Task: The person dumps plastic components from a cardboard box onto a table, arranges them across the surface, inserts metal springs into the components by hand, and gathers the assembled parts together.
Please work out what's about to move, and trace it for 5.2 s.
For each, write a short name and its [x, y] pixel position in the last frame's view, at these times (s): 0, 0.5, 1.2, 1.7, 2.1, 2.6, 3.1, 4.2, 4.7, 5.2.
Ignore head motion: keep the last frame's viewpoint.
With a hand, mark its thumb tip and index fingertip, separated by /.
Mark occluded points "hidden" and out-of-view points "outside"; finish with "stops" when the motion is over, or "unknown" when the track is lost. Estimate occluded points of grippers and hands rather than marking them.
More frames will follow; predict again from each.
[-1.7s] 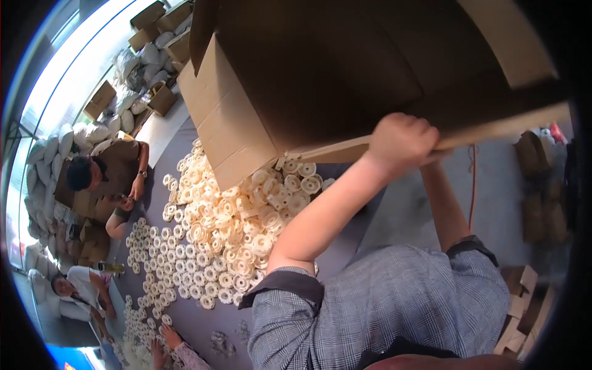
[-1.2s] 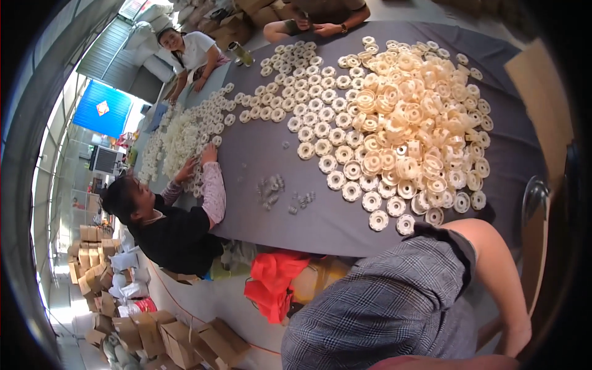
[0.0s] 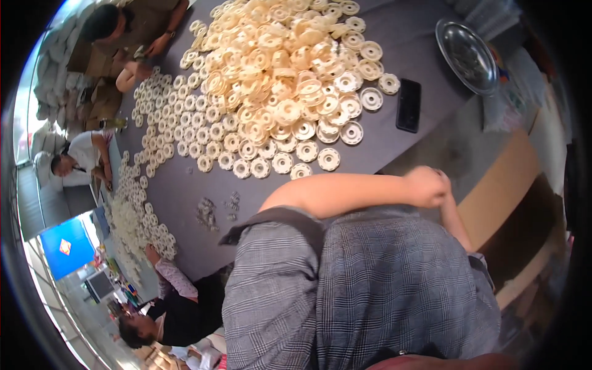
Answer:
cream plastic wheel: [328, 159] [328, 159] [328, 159] [328, 159] [328, 159] [328, 159] [328, 159] [326, 157] [288, 162] [289, 161]
cream plastic wheel: hidden [259, 141] [259, 141] [259, 141] [259, 141] [259, 141] [259, 141] [259, 141] [231, 156] [237, 176]
cream plastic wheel: hidden [308, 148] [308, 148] [308, 148] [308, 148] [308, 148] [308, 148] [308, 148] [296, 149] [285, 150]
left hand: [439, 201]/[437, 196] [299, 215]/[298, 208] [292, 238]/[288, 217] [288, 228]/[282, 210] [291, 229]/[273, 235] [326, 205]/[327, 204] [319, 201]/[323, 202] [309, 188]/[291, 163] [266, 161]/[244, 147] [224, 190]/[219, 185]
right hand: [430, 160]/[421, 163] [371, 166]/[370, 154] [379, 171]/[367, 153] [370, 167]/[359, 149] [367, 161]/[360, 149] [380, 167]/[369, 154] [387, 174]/[376, 162] [328, 169]/[313, 149] [296, 178]/[277, 166] [295, 175]/[277, 165]

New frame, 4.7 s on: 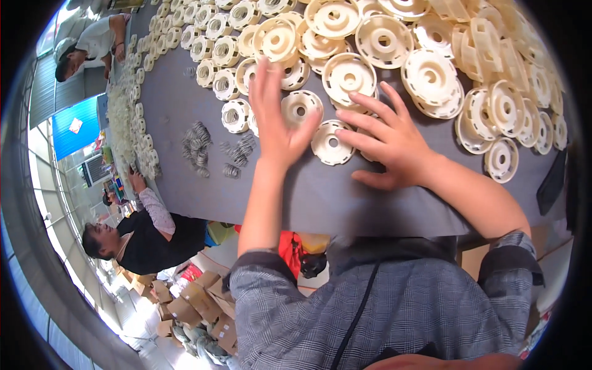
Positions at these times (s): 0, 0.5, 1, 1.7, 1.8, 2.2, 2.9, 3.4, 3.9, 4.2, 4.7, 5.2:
cream plastic wheel: [333, 142] [333, 142] [333, 142] [333, 142] [333, 142] [333, 142] [333, 142] [276, 133] [280, 130] stops
cream plastic wheel: [372, 146] [376, 148] [376, 148] [413, 170] [411, 171] [411, 171] [414, 166] [336, 135] [351, 140] [363, 145] stops
cream plastic wheel: [251, 76] [245, 128] [308, 183] [308, 183] [308, 183] [308, 183] [308, 183] [285, 169] stops
cream plastic wheel: [350, 79] [350, 79] [369, 81] [373, 203] [361, 185] [356, 189] [358, 184] [320, 166] [328, 170] [334, 173] stops
cream plastic wheel: [398, 127] [374, 115] [349, 104] [374, 144] [374, 144] [374, 144] [374, 144] [312, 126] [318, 125] stops
cream plastic wheel: hidden [249, 80] [249, 80] [249, 80] [249, 80] [241, 80] [271, 181] [254, 157] [260, 159] stops
cream plastic wheel: [429, 76] [429, 76] [429, 76] [429, 76] [429, 76] [429, 76] [429, 76] [429, 76] [456, 98] [429, 183] [421, 213] [421, 213]
cream plastic wheel: hidden hidden hidden hidden hidden hidden hidden hidden hidden [443, 91] [399, 167] [382, 139]
cream plastic wheel: hidden hidden hidden hidden hidden hidden hidden hidden hidden hidden [445, 97] [444, 148]
left hand: [321, 113]/[285, 68] [215, 142]/[209, 128] [270, 101]/[258, 87] [356, 217]/[363, 207] [339, 196]/[340, 182] [253, 93]/[244, 81] [320, 206]/[270, 177] [302, 176]/[245, 145] [438, 123]/[450, 72] [414, 193]/[428, 148] [401, 185]/[418, 156] [423, 165]/[442, 143]
right hand: [362, 171]/[340, 136] [364, 166]/[341, 133] [371, 120]/[349, 98] [411, 180]/[411, 150] [396, 195]/[389, 164] [377, 211]/[364, 192] [397, 209]/[388, 171] [336, 179]/[320, 131] [465, 161]/[475, 144] [471, 151]/[477, 138] [470, 152]/[476, 143] [483, 173]/[500, 154]

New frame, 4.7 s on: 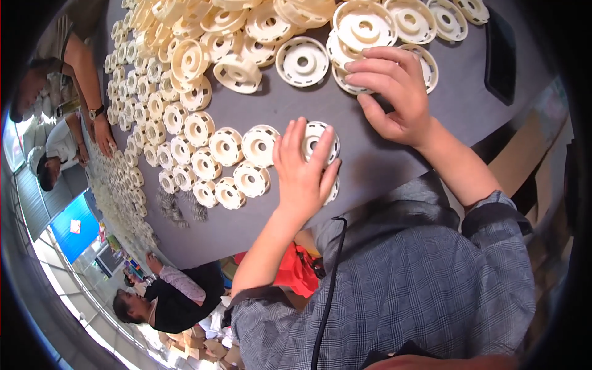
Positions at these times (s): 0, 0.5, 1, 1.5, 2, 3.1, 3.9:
cream plastic wheel: [317, 143] [294, 127] [294, 127] [294, 127] [294, 127] hidden hidden
cream plastic wheel: [302, 61] [339, 104] [343, 116] hidden hidden [305, 184] [305, 184]
cream plastic wheel: [418, 68] [422, 66] [427, 94] [426, 101] [428, 77] [420, 131] [420, 131]
cream plastic wheel: hidden [386, 87] [386, 87] [377, 119] [378, 114] [385, 167] [385, 167]
cream plastic wheel: hidden [356, 53] [356, 53] [356, 53] [356, 53] [347, 59] [321, 96]
left hand: [332, 158]/[326, 125] [342, 129]/[344, 100] [331, 109]/[320, 78] [382, 153]/[386, 118] [373, 106]/[372, 83] [363, 113]/[353, 64] [255, 81]/[247, 66]
right hand: [366, 91]/[356, 78] [403, 102]/[404, 72] [422, 117]/[420, 96] [417, 112]/[416, 78] [427, 87]/[424, 58] [431, 65]/[427, 35] [471, 21]/[459, 10]

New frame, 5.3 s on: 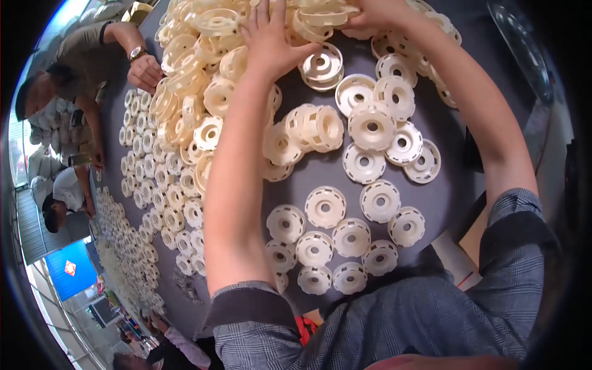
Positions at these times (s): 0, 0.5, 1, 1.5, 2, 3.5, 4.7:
cream plastic wheel: [403, 142] [403, 142] [403, 142] [403, 147] [381, 129] hidden hidden
cream plastic wheel: hidden hidden [417, 103] [425, 116] [432, 151] hidden hidden
left hand: [321, 41]/outside [316, 111]/[315, 73] [316, 163]/[324, 133] [398, 171]/[401, 126] [382, 156]/[383, 121] [348, 288]/[315, 258] [268, 220]/[258, 212]
right hand: [356, 34]/outside [355, 98]/[331, 59] [411, 112]/[410, 72] [423, 136]/[419, 103] [430, 161]/[431, 134] [397, 264]/[393, 224] [323, 130]/[306, 104]

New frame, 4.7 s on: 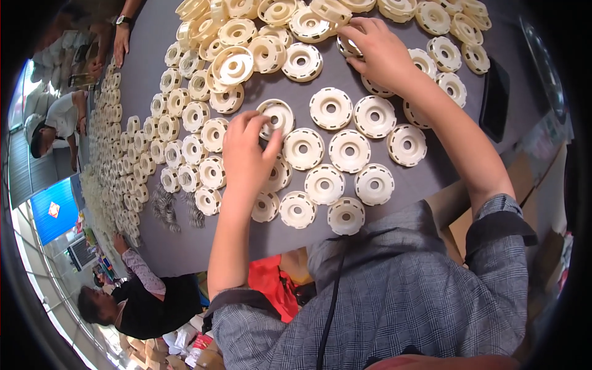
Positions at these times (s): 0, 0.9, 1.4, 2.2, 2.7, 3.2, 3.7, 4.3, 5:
cream plastic wheel: hidden hidden [329, 11] [325, 24] [349, 39] [349, 39] [349, 39] hidden hidden
cream plastic wheel: hidden hidden hidden outside outside [417, 60] [459, 137] [458, 153] [464, 148]
cream plastic wheel: hidden hidden hidden [245, 64] [239, 60] [222, 79] [220, 106] [259, 230] [259, 230]
left hand: [278, 132]/[268, 122] [295, 91]/[294, 75] [280, 73]/[275, 45] [302, 90]/[307, 55] [241, 77]/[236, 62] [235, 80]/[227, 69] [194, 127]/[197, 116] [242, 233]/[226, 228] [251, 169]/[238, 155]
right hand: [352, 57]/[342, 28] [333, 37]/[318, 9] [355, 23]/[329, 4] [343, 39]/[333, 29] [331, 16]/[328, 3] [412, 82]/[410, 32] [451, 140]/[463, 107] [360, 236]/[356, 198] [450, 158]/[461, 130]

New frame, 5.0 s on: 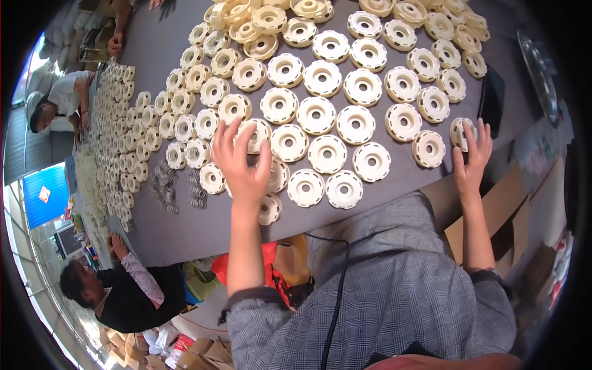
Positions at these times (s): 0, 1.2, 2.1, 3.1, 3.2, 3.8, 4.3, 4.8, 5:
cream plastic wheel: [462, 134] [471, 142] [465, 126] [457, 122] [457, 122] hidden hidden hidden hidden
cream plastic wheel: hidden hidden hidden [235, 178] [236, 194] [222, 216] hidden hidden hidden
cream plastic wheel: hidden hidden hidden [416, 163] [406, 174] [227, 222] [182, 213] [174, 212] [174, 212]
left hand: [262, 146]/[251, 129] [303, 33]/[280, 10] [388, 186]/[403, 160] [205, 178]/[205, 160] [210, 200]/[209, 183] [220, 231]/[204, 227] [223, 238]/[204, 235] [242, 103]/[218, 75] [258, 72]/[243, 47]
right hand: [449, 147]/[459, 121] [454, 145]/[469, 118] [433, 156]/[455, 115] [421, 182]/[426, 157] [410, 197]/[412, 172] [254, 222]/[237, 210] [200, 215]/[183, 208] [319, 73]/[300, 33] [313, 85]/[292, 43]

